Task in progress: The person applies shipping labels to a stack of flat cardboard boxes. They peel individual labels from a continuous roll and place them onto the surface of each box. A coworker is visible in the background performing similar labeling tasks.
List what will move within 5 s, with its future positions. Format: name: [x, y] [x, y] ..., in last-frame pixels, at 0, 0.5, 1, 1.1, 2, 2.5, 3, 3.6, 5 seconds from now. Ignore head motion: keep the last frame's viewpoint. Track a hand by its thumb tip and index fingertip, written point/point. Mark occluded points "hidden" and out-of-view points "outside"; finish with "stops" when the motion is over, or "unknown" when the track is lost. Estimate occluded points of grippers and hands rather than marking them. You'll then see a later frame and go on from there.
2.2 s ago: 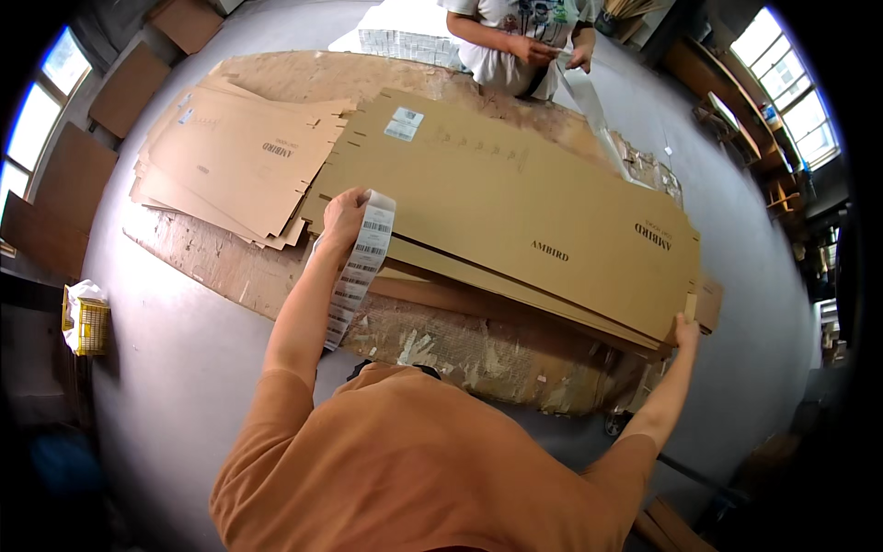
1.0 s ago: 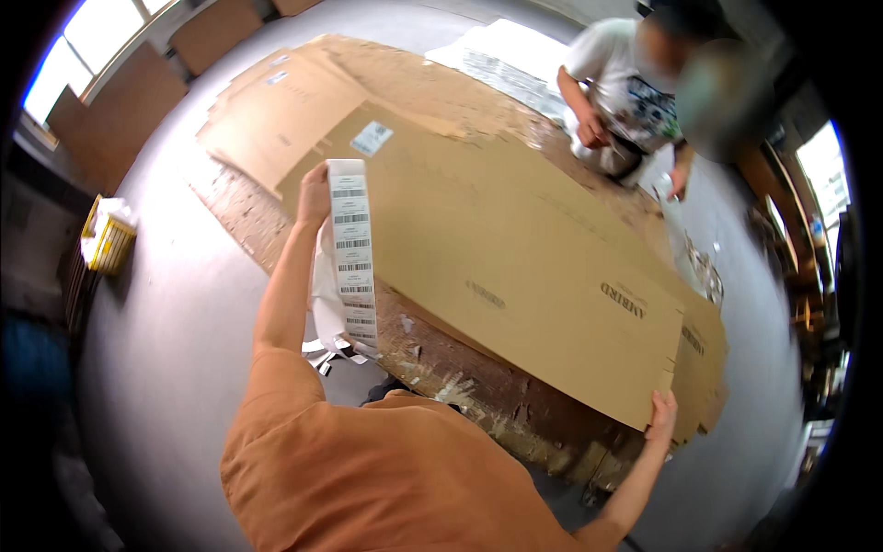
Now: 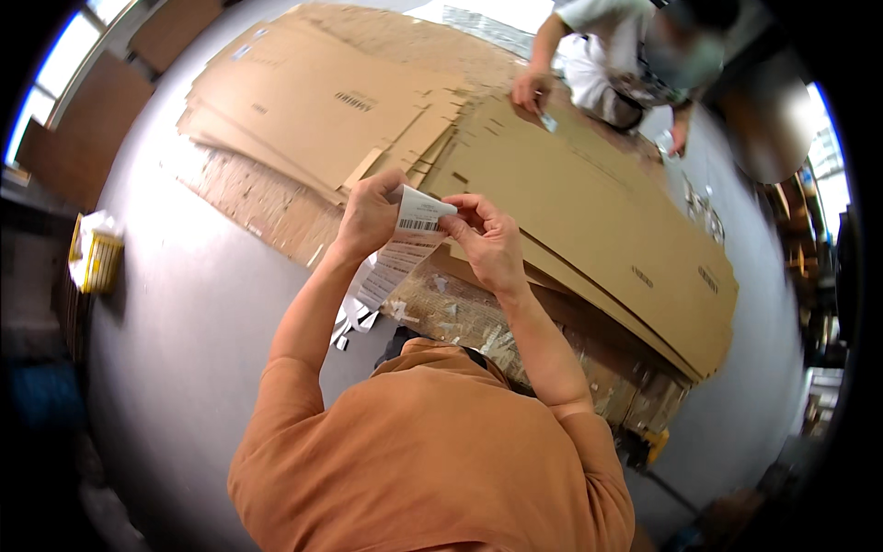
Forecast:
strip of barcode labels: [396, 258] [471, 253] [475, 244] [477, 242] [477, 244] [456, 254] [459, 288] [481, 281] [490, 256]
white barcode label: [424, 214] [561, 195] [546, 134] [540, 132] [536, 129] [356, 4] stops
white barcode label: hidden hidden hidden hidden hidden [500, 210] [496, 263] [564, 244] [537, 132]
left hand: [415, 202]/[406, 203] [497, 191]/[487, 191] [502, 193]/[497, 191] [502, 194]/[496, 192] [501, 196]/[495, 196] [475, 201]/[467, 199] [481, 256]/[478, 245] [490, 234]/[491, 233] [509, 208]/[511, 206]
right hand: [443, 221]/[442, 205] [564, 208]/[560, 209] [552, 146]/[550, 150] [547, 141]/[545, 144] [542, 139]/[549, 143] [493, 231]/[504, 201] [493, 263]/[496, 245] [559, 249]/[558, 251] [546, 140]/[557, 143]

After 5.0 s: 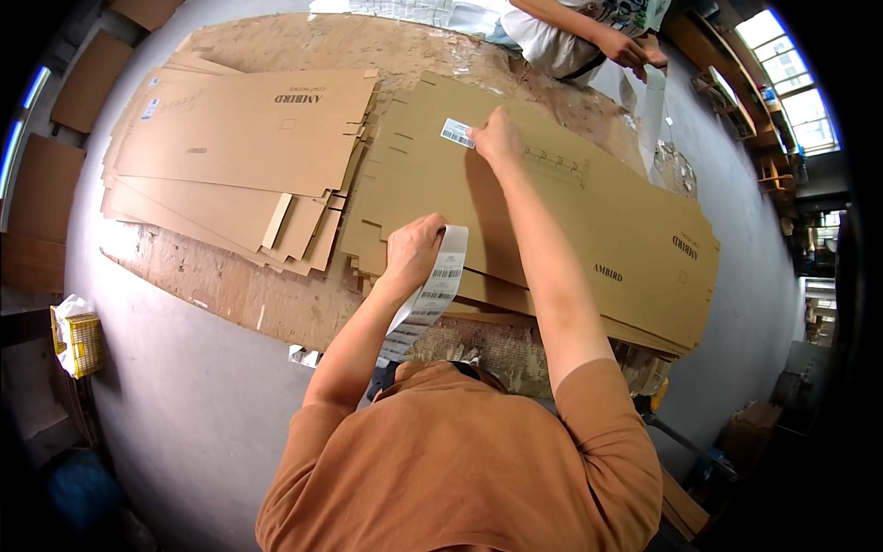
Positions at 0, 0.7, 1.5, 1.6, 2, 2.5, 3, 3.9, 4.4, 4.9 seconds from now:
strip of barcode labels: [430, 293] [411, 290] [413, 291] [420, 289] [464, 320] [339, 294] [277, 374] [326, 337] [393, 283] [414, 279]
flat cardboard box: [559, 214] [564, 213] [574, 213] [581, 216] [583, 220] [455, 176] [237, 131] [229, 136] stops
white barcode label: [458, 132] [147, 114] stops
white barcode label: hidden hidden hidden hidden hidden hidden hidden [363, 221] [472, 204] [472, 136]
left hand: [442, 232]/[443, 229] [422, 221]/[419, 216] [427, 216]/[418, 207] [436, 213]/[428, 205] [480, 278]/[487, 271] [308, 217]/[313, 210] [242, 375]/[243, 359] [334, 279]/[324, 275] [406, 215]/[409, 211] [418, 216]/[417, 217]
right hand: [475, 129]/[490, 128] [685, 323]/[694, 328] [699, 311]/[696, 323] [713, 320]/[708, 329] [740, 325]/[734, 323] [656, 299]/[658, 282] [342, 155]/[345, 148] [367, 293]/[365, 265] [506, 228]/[505, 225] [487, 132]/[486, 135]

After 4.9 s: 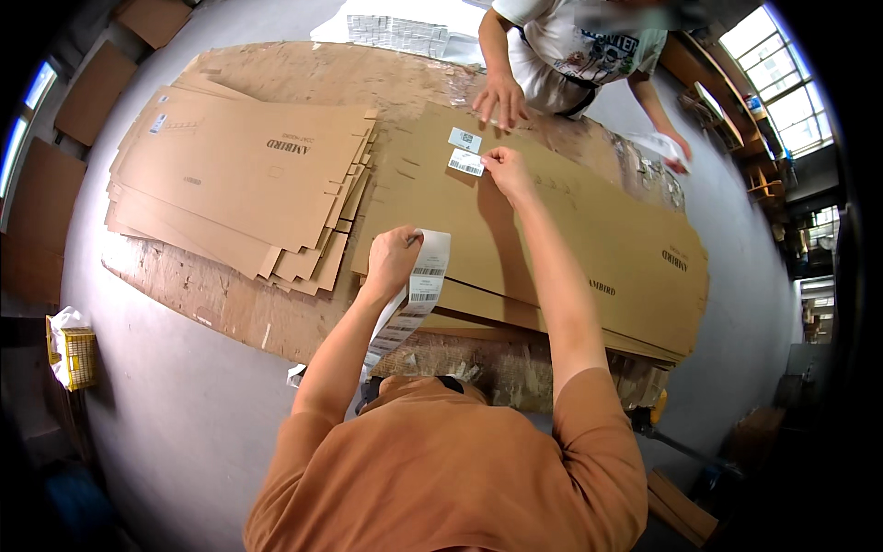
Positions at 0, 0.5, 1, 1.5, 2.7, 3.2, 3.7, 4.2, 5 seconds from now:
strip of barcode labels: [417, 297] [419, 297] [423, 298] [363, 329] [420, 308] [428, 305] [428, 306] [414, 308] [428, 305]
flat cardboard box: hidden hidden hidden hidden [552, 231] [552, 231] [552, 231] [578, 235] [571, 243]
white barcode label: [466, 163] [452, 161] [457, 155] [153, 131] [153, 131] [153, 131] hidden hidden hidden
white barcode label: hidden hidden hidden [367, 316] [491, 169] [460, 158] stops
left hand: [420, 237]/[418, 238] [421, 240]/[414, 241] [422, 238]/[416, 238] [351, 275]/[348, 264] [434, 246]/[434, 244] [435, 252]/[436, 249] [431, 250]/[432, 250] [426, 247]/[422, 240] [424, 244]/[420, 238]
right hand: [481, 158]/[480, 161] [469, 152]/[471, 157] [445, 170]/[453, 145] [393, 298]/[393, 253] [498, 169]/[496, 171] [470, 158]/[470, 160] [514, 174]/[524, 176] [667, 331]/[677, 331] [702, 317]/[699, 323]

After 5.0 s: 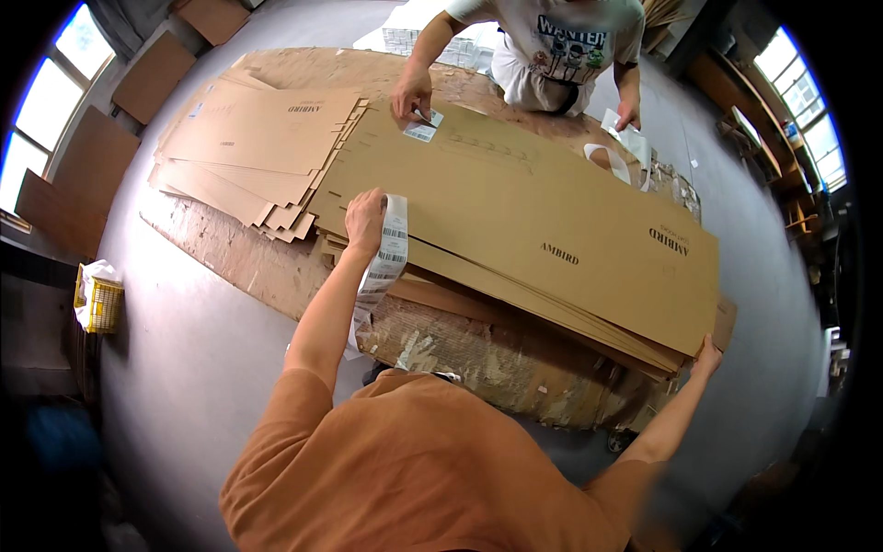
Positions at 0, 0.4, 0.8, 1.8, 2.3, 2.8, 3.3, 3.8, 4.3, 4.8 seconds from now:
strip of barcode labels: [384, 262] [409, 285] [440, 286] [236, 283] [291, 261] [348, 251] [367, 258] [370, 255] [364, 254] [326, 270]
flat cardboard box: [531, 214] [544, 212] [541, 208] [263, 133] [252, 139] stops
white barcode label: hidden hidden hidden hidden [226, 213] [322, 178] [393, 118] [392, 111] [400, 125] [400, 125]
left hand: [385, 204]/[382, 199] [427, 254]/[436, 254] [456, 250]/[465, 252] [220, 265]/[219, 252] [301, 209]/[301, 188] [379, 216]/[377, 211] [381, 217]/[381, 219] [382, 220]/[378, 222] [375, 215]/[373, 218] [338, 226]/[334, 197]
right hand: [710, 333]/[707, 340] [729, 328]/[726, 329] [752, 331]/[749, 327] [307, 177]/[318, 169] [318, 232]/[321, 214] [402, 213]/[404, 211] [456, 148]/[456, 152] [442, 135]/[444, 139] [455, 147]/[477, 138] [362, 242]/[364, 214]

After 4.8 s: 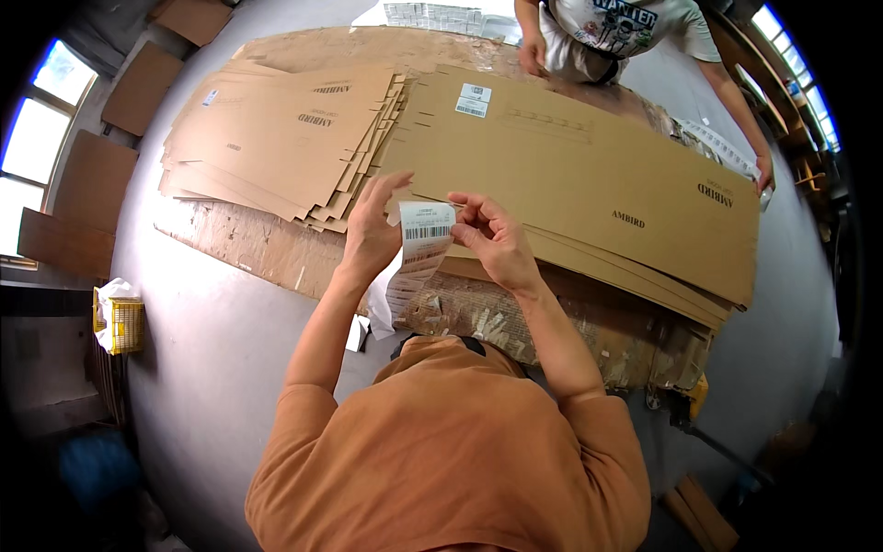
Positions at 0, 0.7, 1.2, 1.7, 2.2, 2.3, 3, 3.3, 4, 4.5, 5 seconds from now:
strip of barcode labels: [415, 262] [445, 279] [458, 267] [466, 271] [468, 280] [468, 281] [504, 282] [501, 276] [515, 256] stops
flat cardboard box: hidden [629, 221] [629, 221] [629, 221] [629, 221] [629, 221] [629, 221] [547, 170] [565, 176] [561, 185] [561, 185]
white barcode label: [428, 222] [483, 238] [563, 209] [558, 209] [565, 225] [565, 225] [570, 220] [547, 172] [587, 156] [477, 125] [478, 126]
left hand: [421, 213]/[413, 182] [465, 230]/[460, 228] [472, 230]/[468, 232] [475, 239]/[477, 238] [484, 254]/[486, 251] [484, 254]/[487, 251] [491, 275]/[496, 273] [488, 269]/[495, 264] [506, 249]/[507, 247] [511, 247]/[511, 245] [514, 247]/[511, 245]
right hand: [455, 229]/[451, 199] [513, 232]/[513, 226] [582, 220]/[583, 220] [580, 219]/[580, 220] [585, 235]/[585, 236] [585, 236]/[585, 237] [591, 231]/[590, 231] [566, 176]/[563, 180] [599, 165]/[596, 165] [494, 122]/[494, 125] [494, 125]/[503, 120]

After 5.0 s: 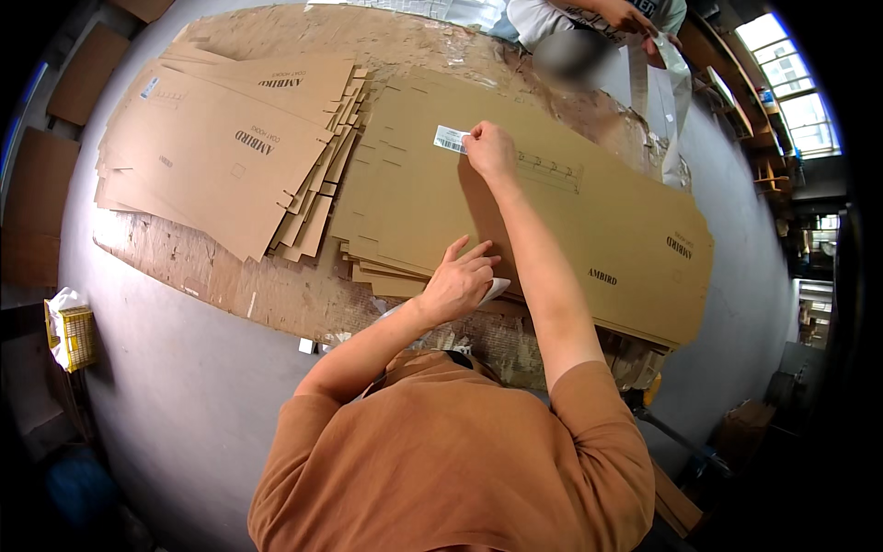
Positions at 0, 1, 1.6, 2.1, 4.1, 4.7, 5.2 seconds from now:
strip of barcode labels: [491, 290] [442, 317] [457, 310] [472, 303] [375, 327] [396, 290] [397, 289]
flat cardboard box: [538, 214] [581, 221] [573, 224] [588, 229] [201, 150] stops
white barcode label: hidden hidden hidden hidden [398, 285] [461, 123] [452, 125]
left hand: [486, 282]/[483, 280] [466, 262]/[472, 256] [480, 261]/[480, 249] [494, 278]/[499, 276] [397, 281]/[392, 267] [400, 238]/[399, 233] [404, 237]/[401, 235]
right hand: [468, 137]/[478, 131] [667, 309]/[680, 313] [698, 308]/[700, 317] [737, 312]/[734, 315] [412, 293]/[413, 268] [474, 123]/[473, 123] [459, 124]/[467, 121]

